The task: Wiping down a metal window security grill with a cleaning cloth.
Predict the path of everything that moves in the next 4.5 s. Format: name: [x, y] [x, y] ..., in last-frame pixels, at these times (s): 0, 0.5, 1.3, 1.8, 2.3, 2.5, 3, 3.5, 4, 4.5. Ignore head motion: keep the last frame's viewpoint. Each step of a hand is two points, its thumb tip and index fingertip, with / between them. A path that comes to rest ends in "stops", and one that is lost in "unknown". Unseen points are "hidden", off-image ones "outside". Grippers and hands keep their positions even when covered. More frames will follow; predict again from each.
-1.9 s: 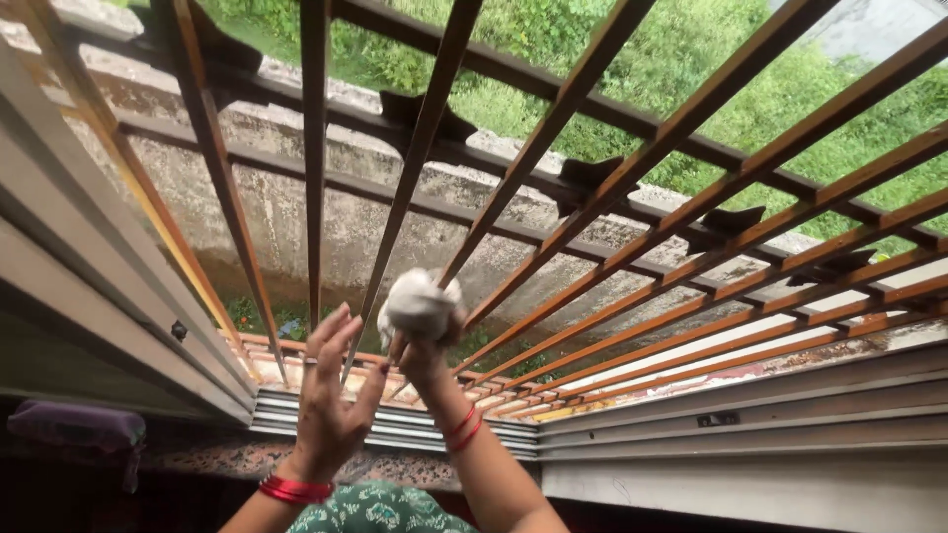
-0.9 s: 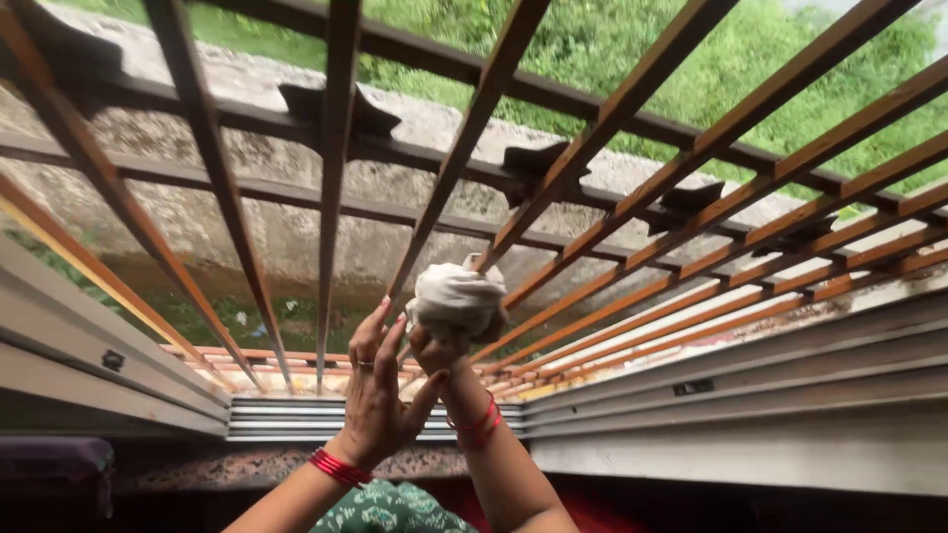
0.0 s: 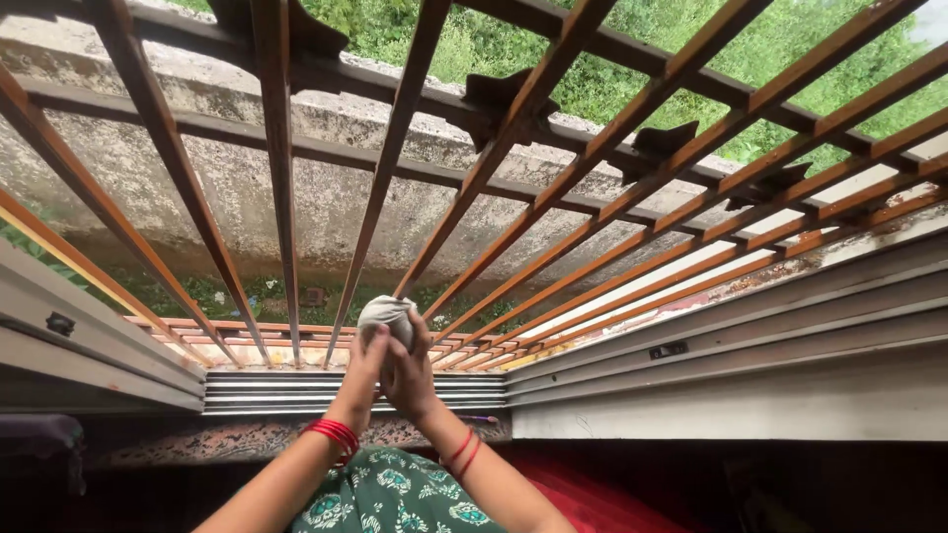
off-white cleaning cloth: [385, 323] [401, 365] [438, 312] [428, 360] [428, 351] [430, 352] [494, 322] [452, 321] [602, 275] [492, 329]
left hand: [381, 332]/[374, 319] [372, 339]/[413, 342] [427, 334]/[414, 304] [415, 346]/[409, 319] [412, 370]/[412, 351] [418, 374]/[418, 355] [439, 373]/[436, 347] [436, 368]/[431, 345] [465, 361]/[465, 336] [481, 339]/[469, 298]
right hand: [380, 352]/[387, 328] [384, 405]/[406, 358] [424, 331]/[427, 319] [418, 369]/[450, 342] [412, 353]/[447, 333] [420, 353]/[446, 332] [474, 325]/[528, 292] [437, 342]/[461, 303] [552, 281]/[638, 276] [474, 332]/[510, 314]

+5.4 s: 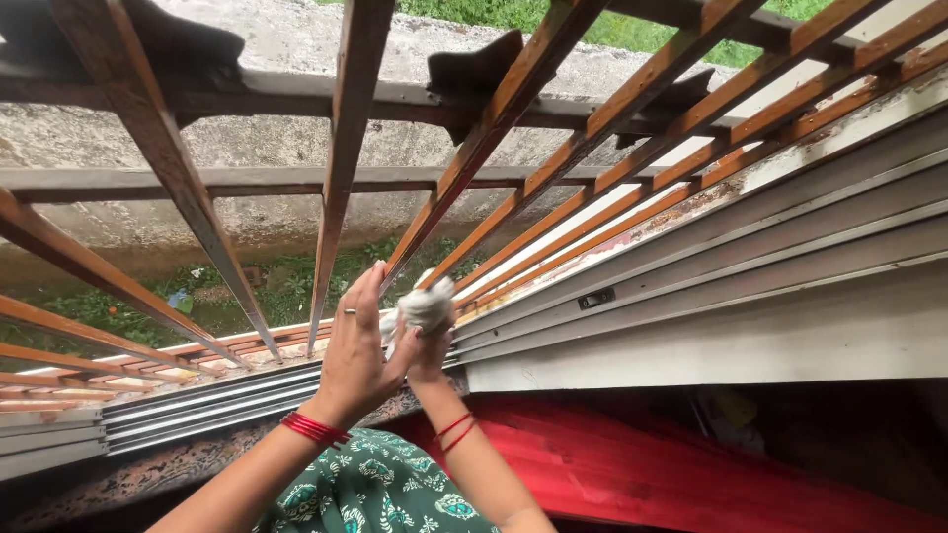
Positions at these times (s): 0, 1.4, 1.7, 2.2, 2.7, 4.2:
off-white cleaning cloth: [424, 309] [544, 303] [575, 260] [673, 267] [677, 242] [657, 237]
left hand: [415, 331]/[373, 264] [470, 362]/[479, 315] [474, 362]/[483, 320] [476, 361]/[484, 322] [470, 363]/[482, 328] [619, 346]/[645, 310]
right hand: [401, 312]/[425, 296] [526, 305]/[577, 294] [552, 253]/[611, 245] [649, 266]/[737, 254] [669, 233]/[754, 165] [665, 228]/[704, 191]

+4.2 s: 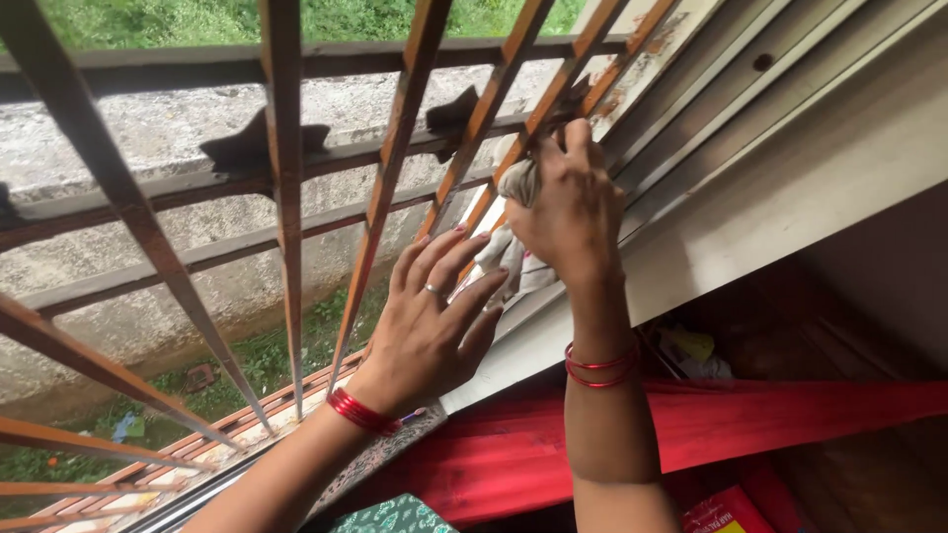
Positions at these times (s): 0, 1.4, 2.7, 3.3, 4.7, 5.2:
off-white cleaning cloth: [518, 210] [564, 217] [560, 240] [544, 269] [448, 276] [414, 268]
left hand: [496, 312]/[504, 274] [517, 323]/[523, 290] [511, 345]/[517, 313] [463, 344]/[467, 312] [411, 354]/[408, 329] [392, 351]/[389, 332]
right hand: [522, 200]/[543, 160] [568, 241]/[591, 167] [561, 244]/[558, 171] [537, 277]/[563, 214] [437, 282]/[473, 211] [403, 294]/[438, 221]

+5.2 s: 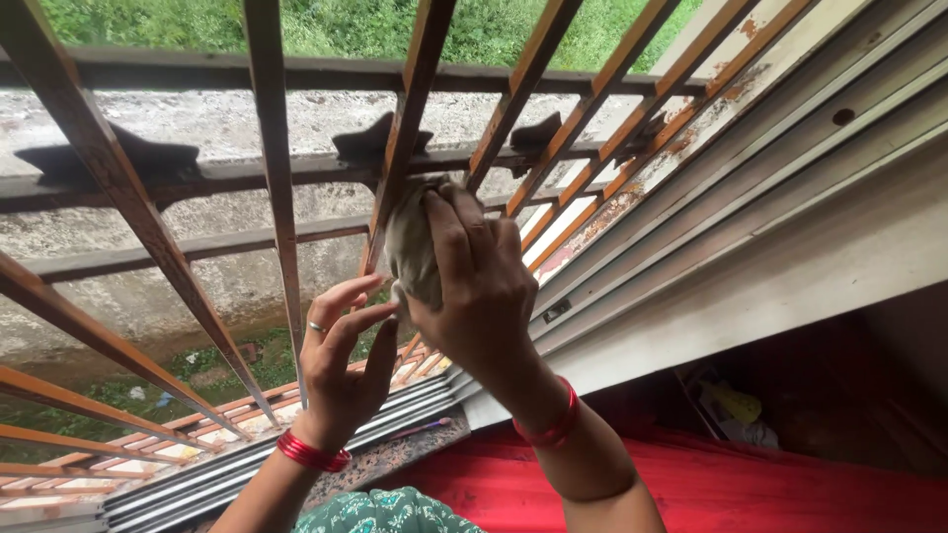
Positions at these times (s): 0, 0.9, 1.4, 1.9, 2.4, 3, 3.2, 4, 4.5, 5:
off-white cleaning cloth: [416, 244] [423, 256] [399, 294] [326, 287] [320, 285] [340, 293] [336, 295] [363, 292] [338, 279] [359, 315]
left hand: [392, 322]/[390, 302] [380, 320]/[378, 309] [340, 329]/[337, 319] [313, 340]/[309, 325] [314, 340]/[308, 327] [326, 336]/[294, 303] [335, 337]/[289, 288] [360, 335]/[305, 274] [376, 349]/[287, 272] [382, 362]/[288, 277]
right hand: [408, 270]/[439, 200] [413, 269]/[439, 203] [402, 317]/[407, 243] [327, 308]/[335, 211] [314, 317]/[322, 186] [345, 315]/[336, 214] [345, 321]/[338, 224] [357, 306]/[358, 225] [340, 289]/[340, 201] [378, 328]/[365, 260]

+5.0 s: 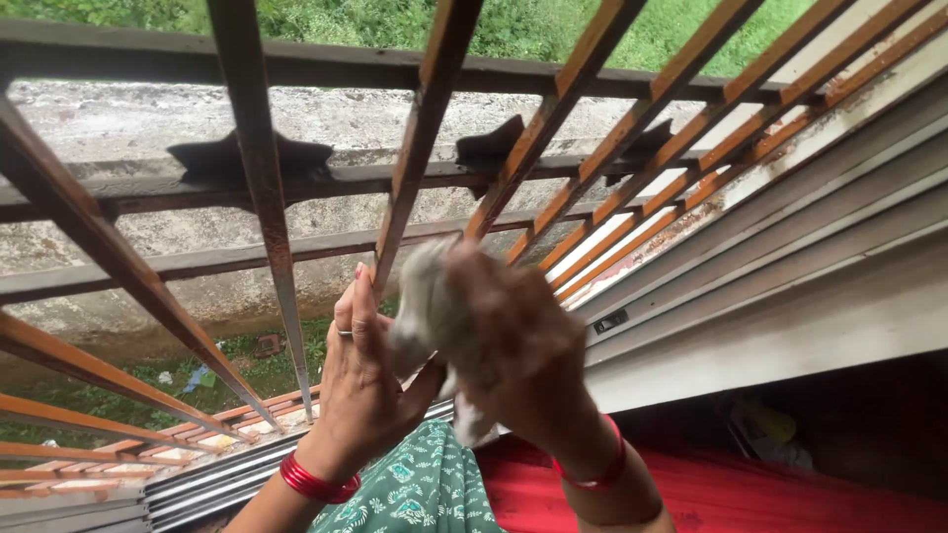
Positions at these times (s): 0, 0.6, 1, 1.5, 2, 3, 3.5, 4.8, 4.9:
off-white cleaning cloth: [434, 315] [323, 281] [311, 294] [317, 293] [321, 289] [311, 397] [202, 308] [17, 483] outside
left hand: [439, 362]/[357, 271] [345, 366]/[307, 325] [303, 366]/[275, 333] [320, 343]/[285, 307] [316, 340]/[287, 309] [302, 444]/[331, 384] [294, 408]/[254, 378] [123, 468]/[34, 450] [109, 481]/[18, 463]
right hand: [447, 329]/[449, 259] [332, 305]/[345, 215] [302, 326]/[321, 220] [339, 301]/[307, 208] [351, 296]/[338, 212] [293, 445]/[337, 367] [219, 326]/[222, 238] [57, 497]/outside outside

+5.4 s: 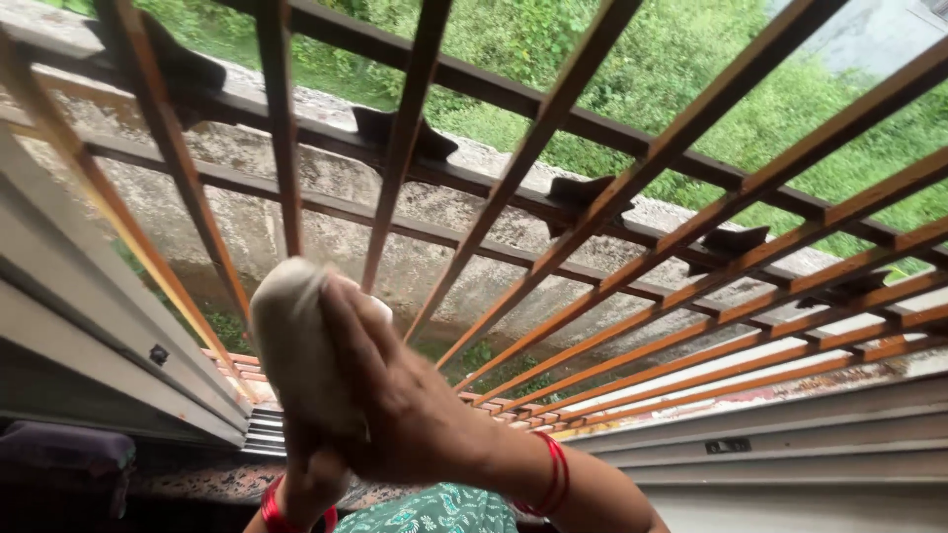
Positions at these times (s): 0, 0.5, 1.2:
off-white cleaning cloth: [304, 341] [98, 228] [166, 180]
left hand: [328, 461]/[309, 363] [244, 236]/[106, 168] [207, 229]/[129, 160]
right hand: [312, 422]/[336, 291] [397, 353]/[396, 293] [473, 303]/[474, 289]

